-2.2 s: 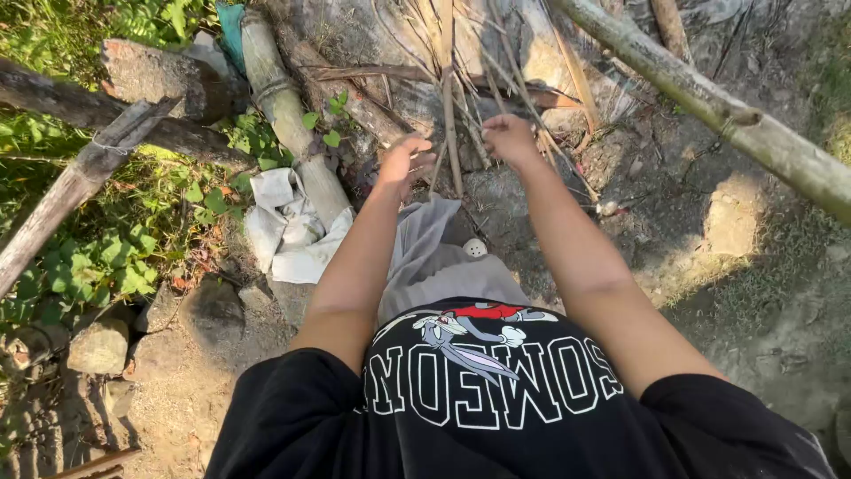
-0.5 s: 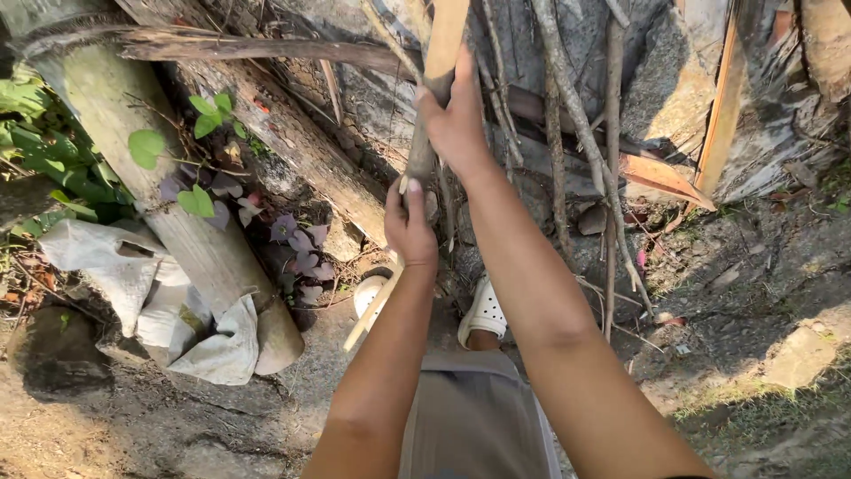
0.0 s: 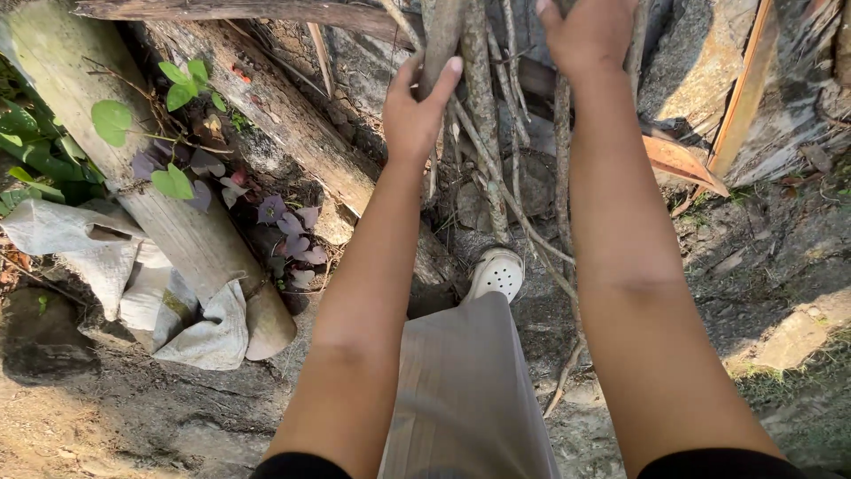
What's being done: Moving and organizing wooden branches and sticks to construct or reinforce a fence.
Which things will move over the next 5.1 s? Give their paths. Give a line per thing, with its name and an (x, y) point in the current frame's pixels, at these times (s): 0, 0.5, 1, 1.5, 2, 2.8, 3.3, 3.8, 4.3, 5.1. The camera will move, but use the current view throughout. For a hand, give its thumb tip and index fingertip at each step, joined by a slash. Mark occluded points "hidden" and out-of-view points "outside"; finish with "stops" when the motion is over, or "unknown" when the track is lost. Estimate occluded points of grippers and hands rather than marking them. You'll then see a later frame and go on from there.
long smooth forked pole: (443, 33) (377, 101) (89, 278) hidden hidden outside outside outside outside outside
left hand: (446, 60)/(424, 53) (406, 113)/(372, 96) (284, 387)/(238, 374) outside outside outside outside outside outside outside
right hand: (540, 7)/outside (538, 74)/(588, 22) (192, 122)/outside unknown

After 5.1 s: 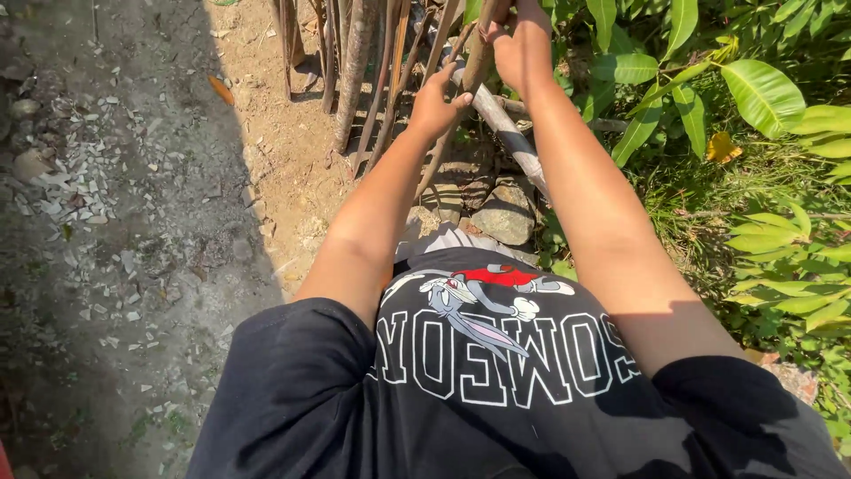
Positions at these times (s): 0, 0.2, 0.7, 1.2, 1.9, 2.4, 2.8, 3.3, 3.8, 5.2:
long smooth forked pole: (480, 53) (469, 44) (474, 39) outside outside outside outside hidden hidden hidden
left hand: (471, 102)/(452, 65) (461, 94)/(446, 60) (456, 87)/(445, 53) (468, 87)/(466, 54) (505, 217)/(513, 207) (530, 367)/(539, 359) outside outside outside outside
right hand: (494, 21)/outside (487, 13)/outside (481, 66)/(500, 22) (485, 82)/(498, 51) (544, 248)/(543, 250) (542, 432)/(543, 427) outside outside outside outside

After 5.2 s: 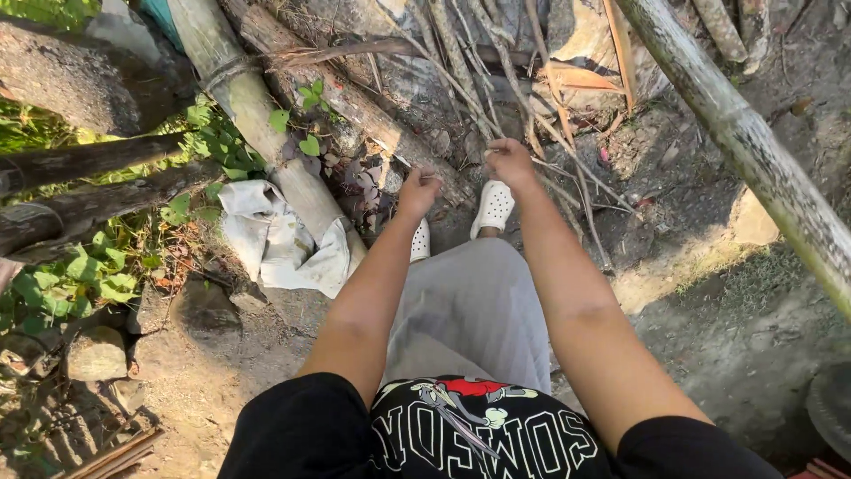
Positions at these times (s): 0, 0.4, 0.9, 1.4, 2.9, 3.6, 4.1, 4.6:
thick mottled branch: (453, 56) (453, 56) (459, 53) (473, 54) (176, 27) outside outside hidden
thin long stick: (439, 67) (439, 67) (439, 67) (434, 54) (189, 181) outside outside outside
left hand: (439, 175)/(435, 166) (447, 119)/(443, 116) (442, 86)/(431, 83) (462, 66)/(454, 58) (210, 131)/(109, 106) outside outside outside
right hand: (485, 154)/(488, 146) (482, 101)/(485, 91) (451, 61)/(464, 30) (473, 63)/(475, 46) (412, 158)/(355, 82) outside outside unknown

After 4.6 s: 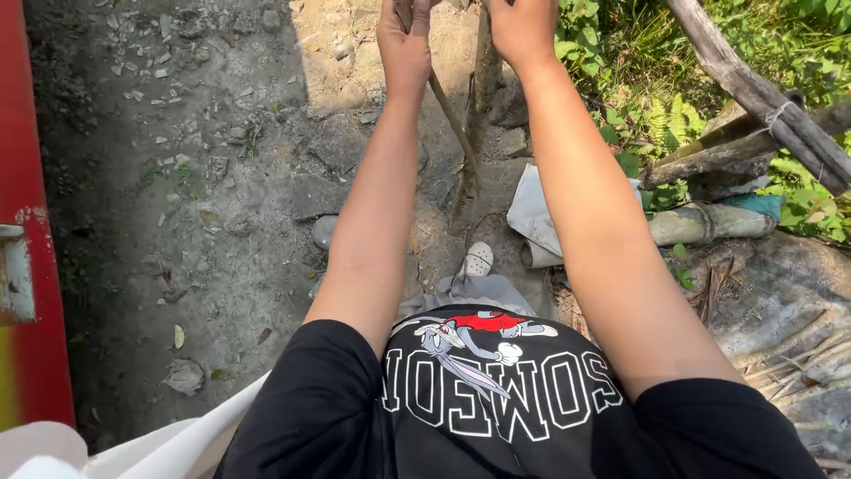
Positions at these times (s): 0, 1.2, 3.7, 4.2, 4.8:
thin long stick: (416, 47) outside outside outside outside

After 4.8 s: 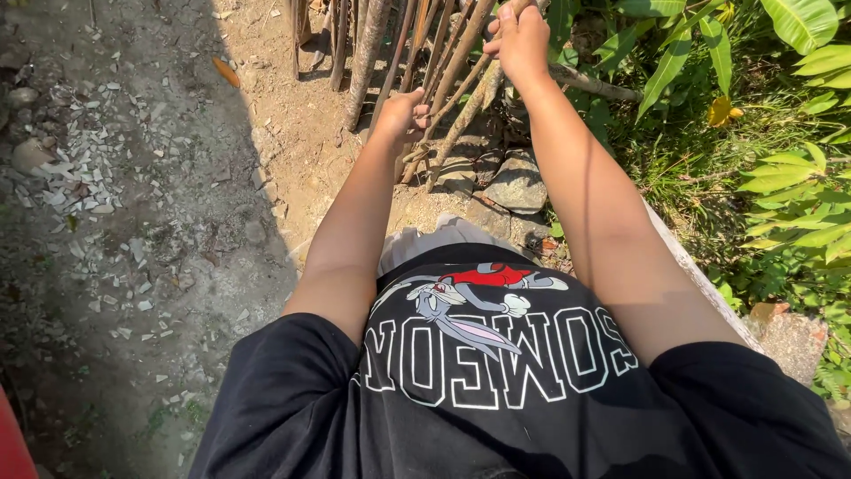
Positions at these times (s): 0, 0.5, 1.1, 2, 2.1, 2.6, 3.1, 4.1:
thin long stick: (468, 80) (463, 30) (445, 25) (445, 25) (445, 25) hidden hidden hidden
left hand: (420, 93)/(423, 101) (429, 81)/(428, 83) (471, 80)/(471, 81) (588, 277)/(590, 274) (597, 333)/(601, 332) outside outside outside
right hand: (506, 5)/(502, 15) (464, 50)/(489, 2) (499, 103)/(507, 93) (595, 323)/(601, 320) (605, 378)/(611, 375) outside outside outside

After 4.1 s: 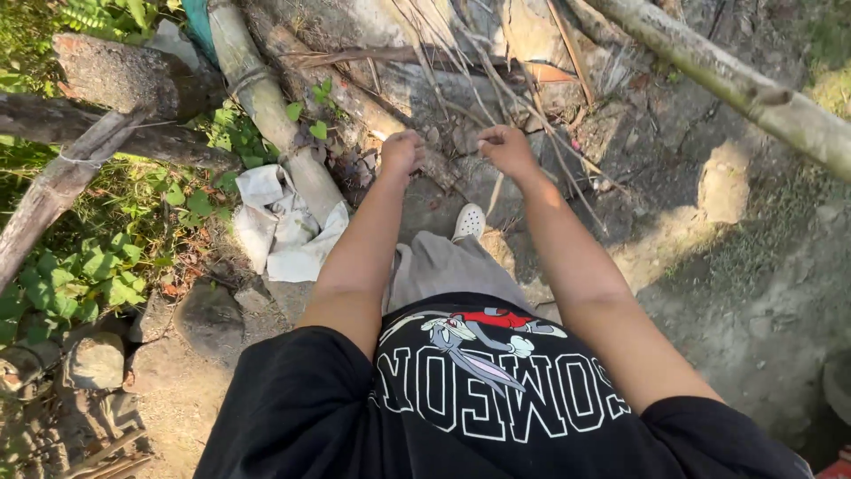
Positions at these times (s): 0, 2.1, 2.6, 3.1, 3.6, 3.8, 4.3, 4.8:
bundle of thin branches: (465, 53) (447, 81) (427, 51) outside outside outside (319, 286) outside
left hand: (414, 135)/(415, 129) (425, 63)/(416, 81) (428, 42)/(419, 50) outside outside outside (271, 282)/(241, 282) outside

